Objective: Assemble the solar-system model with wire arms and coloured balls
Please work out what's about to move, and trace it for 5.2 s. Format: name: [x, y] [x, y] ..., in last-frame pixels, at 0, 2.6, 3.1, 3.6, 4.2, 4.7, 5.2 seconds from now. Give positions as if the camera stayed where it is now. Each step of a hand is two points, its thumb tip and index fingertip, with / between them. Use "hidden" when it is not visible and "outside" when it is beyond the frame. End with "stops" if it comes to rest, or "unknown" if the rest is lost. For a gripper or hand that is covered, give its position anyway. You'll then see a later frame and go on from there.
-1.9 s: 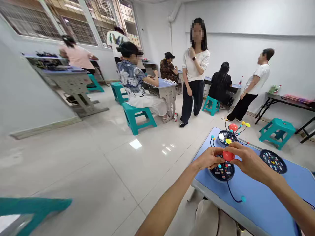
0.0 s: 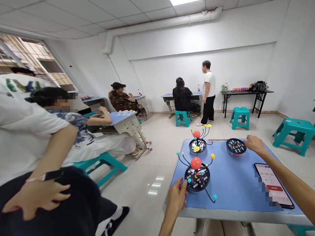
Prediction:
assembled solar-system model with red sun: [197, 174] [231, 143] stops
round black printed base lid: [236, 146] hidden [258, 178] [222, 179] [206, 184] [208, 178] [205, 171]
clear plastic tub of model parts: [236, 153] hidden hidden hidden hidden [209, 193] [221, 187]
left hand: [186, 179]/[184, 178] [229, 147]/[227, 149] [228, 146]/[227, 148] [224, 193]/[205, 166] [213, 199]/[195, 172] [215, 204]/[194, 172] [227, 204]/[206, 170]

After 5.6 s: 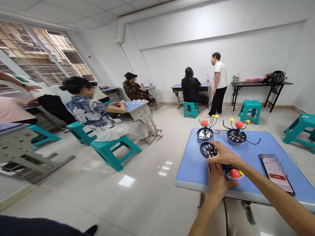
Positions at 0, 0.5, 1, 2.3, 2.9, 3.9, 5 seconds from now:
round black printed base lid: [209, 151] [201, 162] [201, 161] [225, 163] [227, 162] stops
clear plastic tub of model parts: [233, 172] [232, 166] [232, 166] [203, 165] [200, 167] [203, 166] [203, 166]
small black centre post: hidden hidden hidden hidden hidden [210, 160] [226, 161]
left hand: [237, 184]/[220, 157] [200, 194]/[203, 187] [213, 192]/[216, 186] [197, 178]/[199, 171] [196, 179]/[199, 173] [212, 151]/[210, 157] [226, 176]/[226, 170]
right hand: [208, 161]/[208, 143] [198, 176]/[199, 154] [197, 175]/[199, 154] [219, 167]/[218, 157] [202, 162]/[201, 165] [209, 166]/[214, 168] [228, 162]/[225, 161]

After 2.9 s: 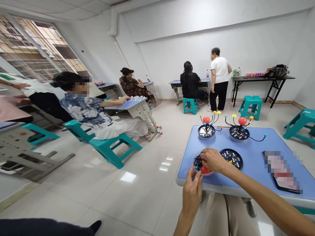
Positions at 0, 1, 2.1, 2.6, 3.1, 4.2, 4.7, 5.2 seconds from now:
small black centre post: hidden [214, 159] [229, 158] [228, 159] [228, 158] [232, 158] stops
left hand: [199, 178]/[202, 171] [215, 149]/[213, 156] [230, 174]/[229, 168] [229, 171]/[231, 169] [229, 171]/[231, 169] [229, 175]/[231, 169] [196, 175]/[198, 171] [195, 155]/[198, 159]
right hand: [204, 160]/[203, 163] [212, 165]/[218, 167] [231, 159]/[228, 159] [230, 159]/[229, 162] [231, 160]/[231, 161] [235, 154]/[233, 154] [204, 159]/[203, 163] [214, 155]/[212, 157]

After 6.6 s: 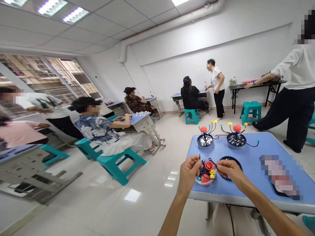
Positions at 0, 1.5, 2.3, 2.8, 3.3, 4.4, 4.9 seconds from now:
long curved black wire arm: [215, 164] [212, 165] [209, 166] [219, 164] [233, 162] [244, 167] [239, 174]
short black wire arm: [199, 157] [206, 166] [201, 171] [203, 173] [206, 179] [224, 176] [221, 177]
left hand: [201, 160]/[201, 159] [205, 170]/[203, 167] [201, 172]/[200, 170] [208, 172]/[208, 169] [199, 175]/[199, 174] [219, 174]/[219, 172] [221, 179]/[219, 175]
right hand: [216, 166]/[215, 171] [217, 170]/[212, 176] [216, 169]/[215, 163] [214, 170]/[214, 177] [233, 162]/[230, 167] [233, 169]/[230, 172] [231, 172]/[229, 174]

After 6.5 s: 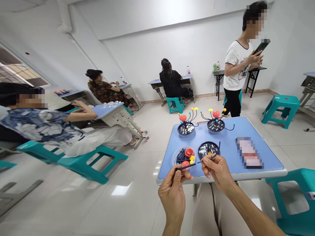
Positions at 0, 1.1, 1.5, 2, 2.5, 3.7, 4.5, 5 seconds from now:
long curved black wire arm: [212, 157] [211, 158] [211, 158] [213, 157] [222, 148] [218, 139] stops
short black wire arm: [186, 167] [188, 166] [191, 165] [195, 164] [207, 157] hidden hidden hidden
left hand: [180, 171]/[181, 166] [183, 169]/[183, 165] [186, 169]/[187, 163] [190, 166]/[192, 163] [209, 157]/[210, 154] [206, 150]/[208, 151] [182, 163]/[185, 159] [168, 168]/[172, 165]
right hand: [204, 158]/[204, 164] [204, 159]/[204, 164] [205, 158]/[205, 163] [207, 158]/[207, 162] [215, 151]/[214, 151] [210, 145]/[213, 148] [194, 155]/[194, 158] [180, 157]/[180, 161]

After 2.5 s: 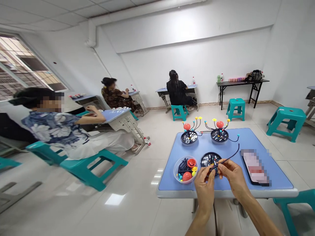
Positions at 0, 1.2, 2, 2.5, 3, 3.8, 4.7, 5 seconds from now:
long curved black wire arm: [227, 160] [223, 150] [224, 152] stops
short black wire arm: [211, 169] hidden hidden hidden hidden [179, 156] [178, 160] [179, 161]
black wire arm with ring end: hidden hidden hidden hidden [192, 157] [190, 157] [183, 162] [187, 164]
left hand: [213, 169]/[214, 166] [210, 161]/[212, 162] [185, 174]/[189, 170] [170, 178]/[175, 176] [177, 165]/[182, 163] [179, 158]/[181, 160] [181, 159]/[184, 157] [182, 161]/[185, 159]
right hand: [219, 163]/[219, 163] [214, 155]/[217, 159] [197, 165]/[197, 169] [183, 167]/[182, 171] [191, 156]/[192, 157] [189, 159]/[188, 156] [183, 161]/[185, 165] [183, 162]/[187, 166]

